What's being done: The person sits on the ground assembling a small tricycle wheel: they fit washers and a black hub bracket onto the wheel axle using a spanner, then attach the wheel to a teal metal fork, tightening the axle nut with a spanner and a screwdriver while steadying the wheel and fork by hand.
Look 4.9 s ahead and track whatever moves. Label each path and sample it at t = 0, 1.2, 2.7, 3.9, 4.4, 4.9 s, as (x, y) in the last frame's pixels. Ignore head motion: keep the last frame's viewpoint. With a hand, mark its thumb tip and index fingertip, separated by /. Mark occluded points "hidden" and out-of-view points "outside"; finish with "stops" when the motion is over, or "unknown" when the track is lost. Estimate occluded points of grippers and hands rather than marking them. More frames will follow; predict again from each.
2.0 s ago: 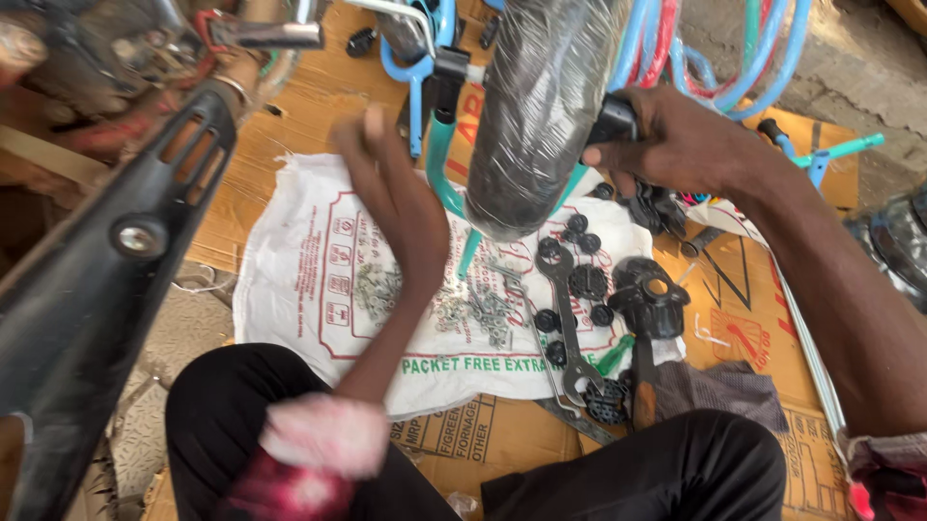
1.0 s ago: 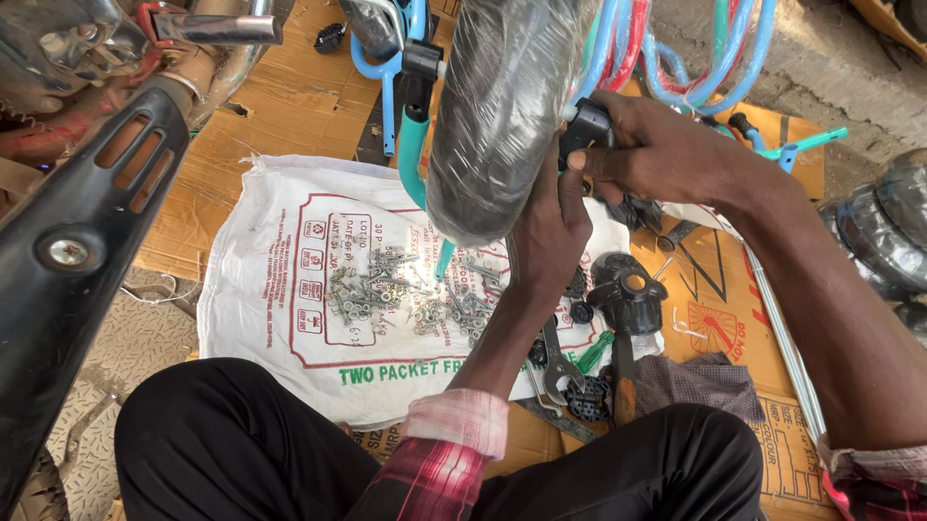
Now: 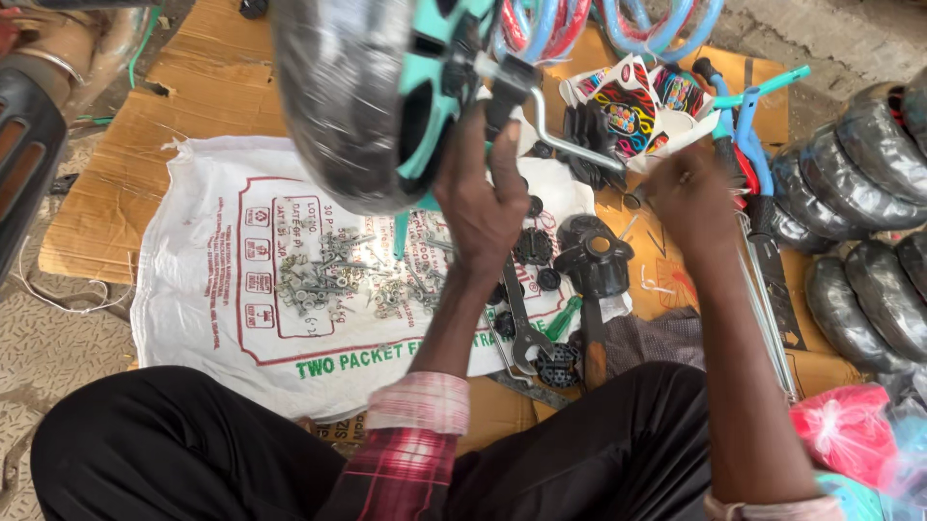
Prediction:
teal and black tricycle wheel with fork: (388, 87) (409, 56) (452, 50) (432, 45) (441, 27) (478, 45)
large dark double-ended spanner: (517, 304) (639, 96) outside (584, 24) (545, 44) (602, 59)
left hand: (508, 125)/(492, 98) (470, 140)/(474, 121) (491, 168)/(470, 139) (471, 160)/(457, 143) (472, 199)/(455, 151) (371, 98)/(336, 39)
right hand: (653, 163)/(655, 174) (629, 128)/(618, 104) (620, 15)/(633, 40) (560, 80)/(577, 92) (512, 122)/(524, 100) (563, 116)/(561, 109)

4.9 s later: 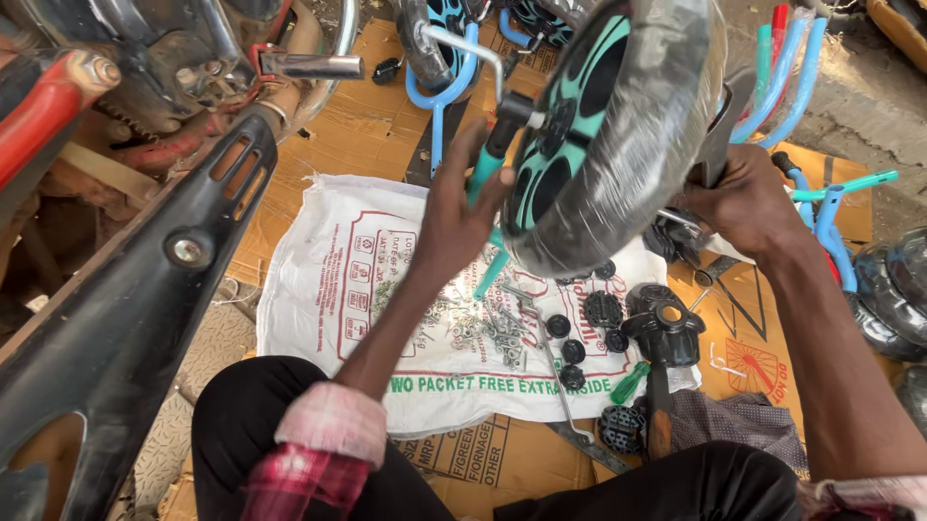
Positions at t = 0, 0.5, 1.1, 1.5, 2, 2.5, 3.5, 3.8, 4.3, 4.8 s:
teal and black tricycle wheel with fork: (601, 130) (557, 117) (582, 122) (609, 134) (607, 139) (627, 136) (611, 135) (592, 137) (616, 142) (607, 127)
large dark double-ended spanner: (713, 152) (806, 267) (579, 366) (701, 385) (673, 160) (581, 149) (563, 158) (571, 165) (583, 176) (551, 166)
left hand: (513, 164)/(488, 116) (477, 150)/(479, 128) (501, 155)/(498, 141) (529, 169)/(517, 145) (535, 179)/(519, 153) (544, 188)/(520, 169) (543, 198)/(515, 181) (538, 196)/(518, 168) (554, 197)/(536, 171) (546, 195)/(533, 172)
right hand: (662, 194)/(661, 188) (788, 224)/(785, 242) (561, 406)/(560, 398) (669, 427)/(684, 378) (649, 197)/(702, 108) (624, 221)/(611, 145) (622, 188)/(615, 163) (722, 173)/(729, 104) (619, 264)/(614, 194) (575, 233)/(567, 169)

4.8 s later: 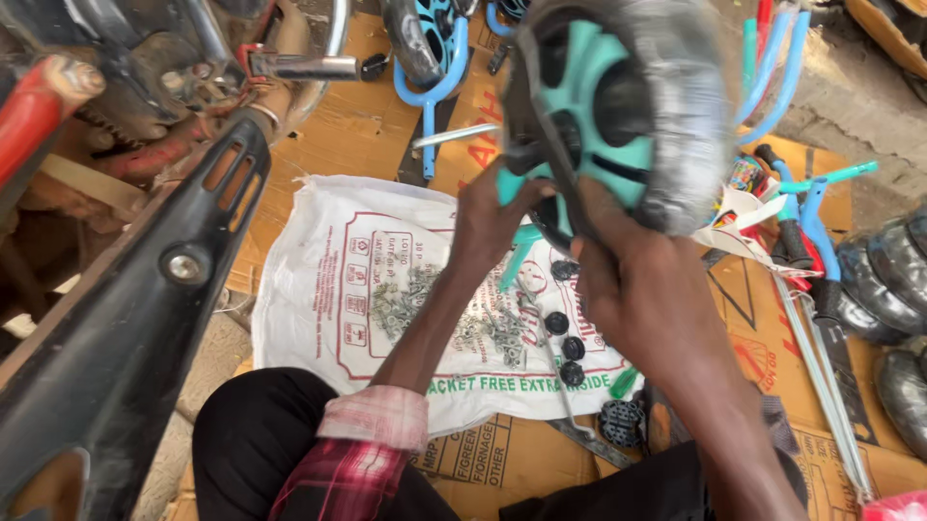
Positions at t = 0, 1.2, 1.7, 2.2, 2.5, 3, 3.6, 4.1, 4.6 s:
teal and black tricycle wheel with fork: (608, 123) (623, 142) (620, 135) (611, 142) (604, 127) (566, 154) (561, 182) (567, 170) (560, 167)
large dark double-ended spanner: (562, 166) (576, 168) (569, 180) (562, 191) (558, 198) outside (756, 245) (673, 234) (644, 291)
left hand: (547, 193)/(533, 169) (559, 187)/(538, 169) (554, 191)/(517, 169) (561, 189)/(530, 171) (551, 181)/(534, 163) (514, 190)/(509, 185) (512, 196)/(493, 213) (511, 201)/(502, 203) (515, 197)/(506, 206)
right hand: (588, 235)/(578, 170) (609, 246)/(608, 183) (593, 218)/(596, 142) (773, 163)/(744, 142) (580, 271)/(584, 212) (860, 248)/(850, 223) (849, 225)/(841, 176) (669, 269)/(665, 220) (694, 233)/(723, 162)

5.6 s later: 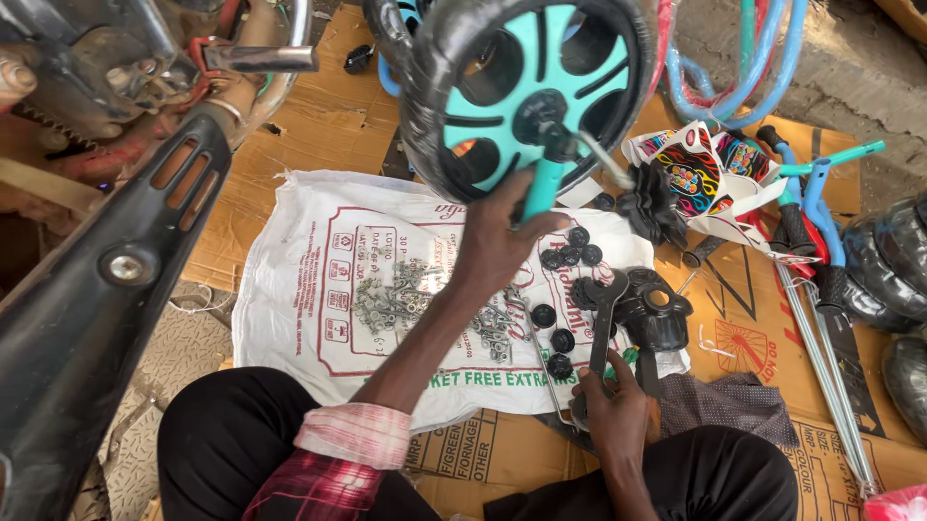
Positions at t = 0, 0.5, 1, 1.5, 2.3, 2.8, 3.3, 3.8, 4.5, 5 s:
teal and black tricycle wheel with fork: (529, 98) (534, 105) (485, 107) (441, 172) (450, 184) (454, 186) (444, 181) stops
large dark double-ended spanner: (600, 344) (590, 346) (589, 346) (593, 340) (580, 336) stops
yellow screwdriver with green handle: (623, 360) (623, 360) (623, 360) (623, 360) (625, 365) (561, 416) (553, 396) (544, 387) (551, 390) (553, 387)
left hand: (571, 217)/(551, 172) (572, 213)/(551, 174) (501, 154)/(481, 117) (453, 226)/(436, 209) (455, 233)/(443, 209) (462, 235)/(453, 208) (453, 276)/(464, 269) (473, 278)/(482, 269) (489, 265)/(489, 262) (496, 269)/(505, 265)
right hand: (584, 371)/(600, 349) (570, 376)/(595, 359) (570, 377)/(599, 361) (576, 375)/(602, 356) (613, 356)/(633, 348) (575, 455)/(548, 420) (566, 433)/(552, 409) (559, 435)/(547, 409) (556, 435)/(549, 409) (558, 434)/(557, 406)

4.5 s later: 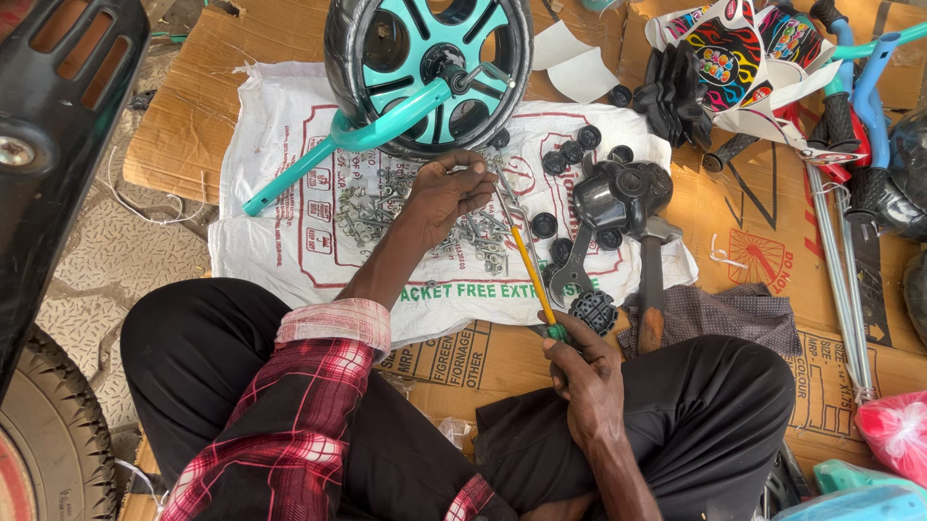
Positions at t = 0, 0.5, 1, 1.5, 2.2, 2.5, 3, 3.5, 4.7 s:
yellow screwdriver with green handle: (542, 294) (544, 292) (544, 293) (543, 290) (541, 283) (540, 254) (520, 211) (520, 205) (542, 180)
left hand: (483, 168)/(484, 165) (491, 172)/(502, 168) (488, 173)/(503, 175) (486, 172)/(503, 176) (493, 161)/(507, 170) (474, 128)/(492, 133) (446, 107)/(462, 103) (444, 105)/(459, 100) (475, 109)/(423, 114)
right hand: (549, 342)/(544, 318) (551, 341)/(553, 315) (550, 341)/(566, 307) (556, 330)/(558, 310) (548, 329)/(558, 307) (552, 310)/(564, 282) (546, 260)/(558, 225) (545, 246)/(549, 210) (569, 218)/(577, 192)

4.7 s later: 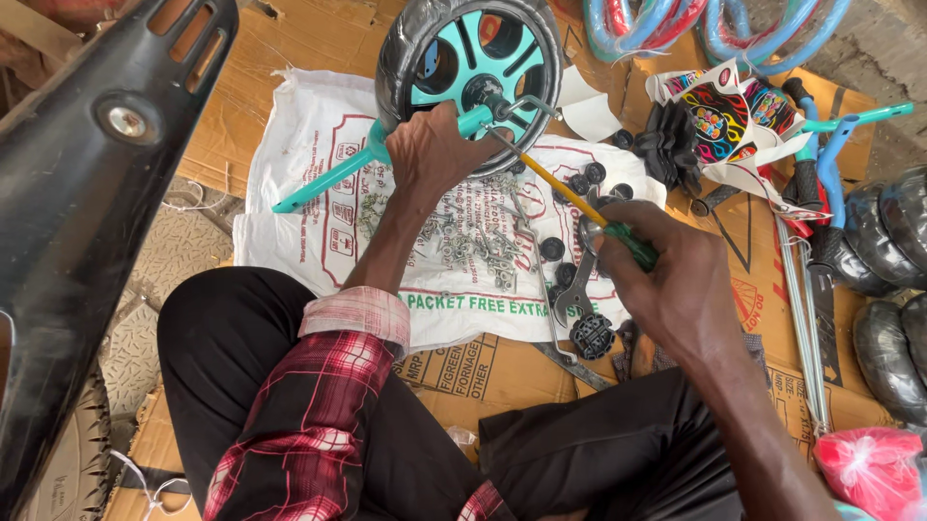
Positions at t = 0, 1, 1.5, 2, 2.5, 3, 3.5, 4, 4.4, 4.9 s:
yellow screwdriver with green handle: (582, 207) (578, 205) (577, 195) (579, 200) (566, 196) (580, 197) (566, 191) (582, 196) (563, 197) (569, 189)
right hand: (603, 243)/(609, 221) (603, 243)/(608, 216) (606, 239)/(600, 207) (587, 251)/(585, 192) (605, 257)/(591, 200) (592, 230)/(590, 207) (599, 238)/(588, 211) (599, 239)/(605, 213) (585, 231)/(585, 210) (603, 235)/(597, 205)

